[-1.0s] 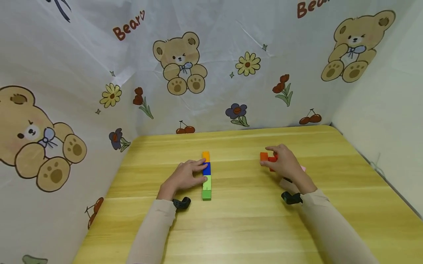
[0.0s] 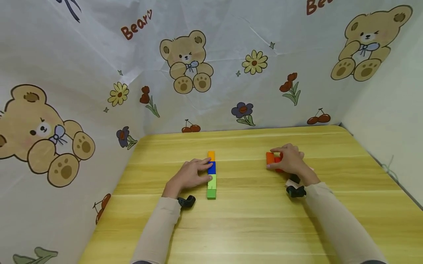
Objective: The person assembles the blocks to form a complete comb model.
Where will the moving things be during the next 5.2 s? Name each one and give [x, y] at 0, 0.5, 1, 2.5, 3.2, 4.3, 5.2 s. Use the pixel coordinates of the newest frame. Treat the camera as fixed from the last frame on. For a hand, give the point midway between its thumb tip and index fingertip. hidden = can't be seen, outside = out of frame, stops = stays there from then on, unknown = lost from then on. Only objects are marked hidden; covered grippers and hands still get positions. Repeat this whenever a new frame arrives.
orange rectangular block: [270, 158] [269, 159] [270, 158] [257, 161] [240, 172] [217, 195] [212, 207]
right hand: [273, 159] [272, 160] [272, 159] [259, 163] [240, 174] [218, 198] [212, 210]

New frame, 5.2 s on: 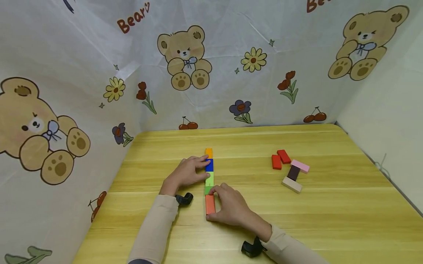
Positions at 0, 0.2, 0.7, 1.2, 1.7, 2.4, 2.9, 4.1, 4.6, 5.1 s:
right hand: [210, 208] [210, 208] [209, 209] [209, 209] [209, 209] [218, 193] [234, 173] [281, 148] [283, 156] [280, 159]

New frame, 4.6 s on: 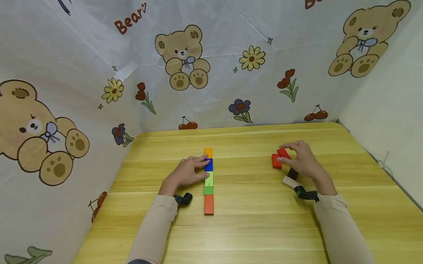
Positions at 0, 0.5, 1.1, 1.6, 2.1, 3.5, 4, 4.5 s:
red rectangular block: [276, 161] [276, 161] [276, 160] [277, 161] [276, 158] [269, 153] [259, 157] [246, 164]
right hand: [283, 155] [280, 158] [280, 159] [280, 160] [278, 158] [272, 154] [262, 159] [250, 166]

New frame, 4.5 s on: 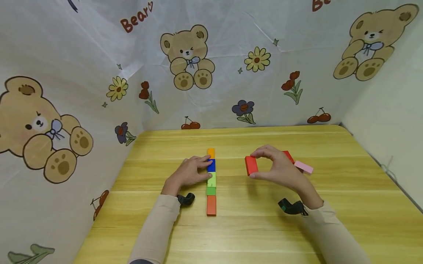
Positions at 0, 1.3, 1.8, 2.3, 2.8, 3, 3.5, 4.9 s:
red rectangular block: [251, 166] [214, 204] [211, 218] [211, 225] [212, 225] [211, 224] [210, 222] [210, 220]
right hand: [254, 168] [214, 206] [211, 221] [211, 229] [212, 229] [211, 228] [210, 227] [255, 175]

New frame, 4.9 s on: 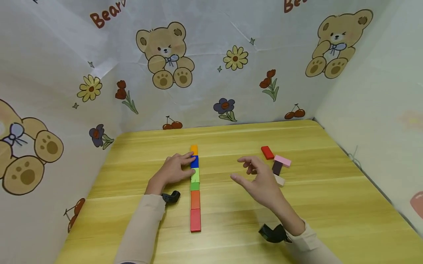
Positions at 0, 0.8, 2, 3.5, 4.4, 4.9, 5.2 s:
beige rectangular block: [280, 180] [280, 180] [280, 180] [275, 180] [266, 168] [253, 155] [240, 148]
right hand: [237, 170] [282, 168] [285, 183] [285, 182] [278, 171] [263, 158] [250, 150]

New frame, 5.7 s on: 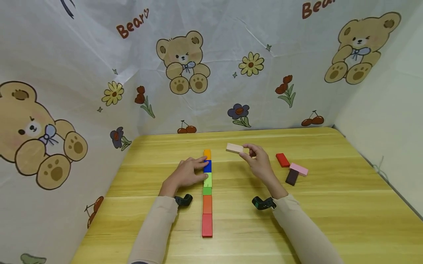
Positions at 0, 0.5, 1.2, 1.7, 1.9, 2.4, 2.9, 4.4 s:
beige rectangular block: [235, 148] [227, 152] [221, 151] [219, 152] stops
right hand: [244, 151] [235, 153] [229, 152] [228, 151] [226, 153] [226, 152] [225, 153] [232, 147]

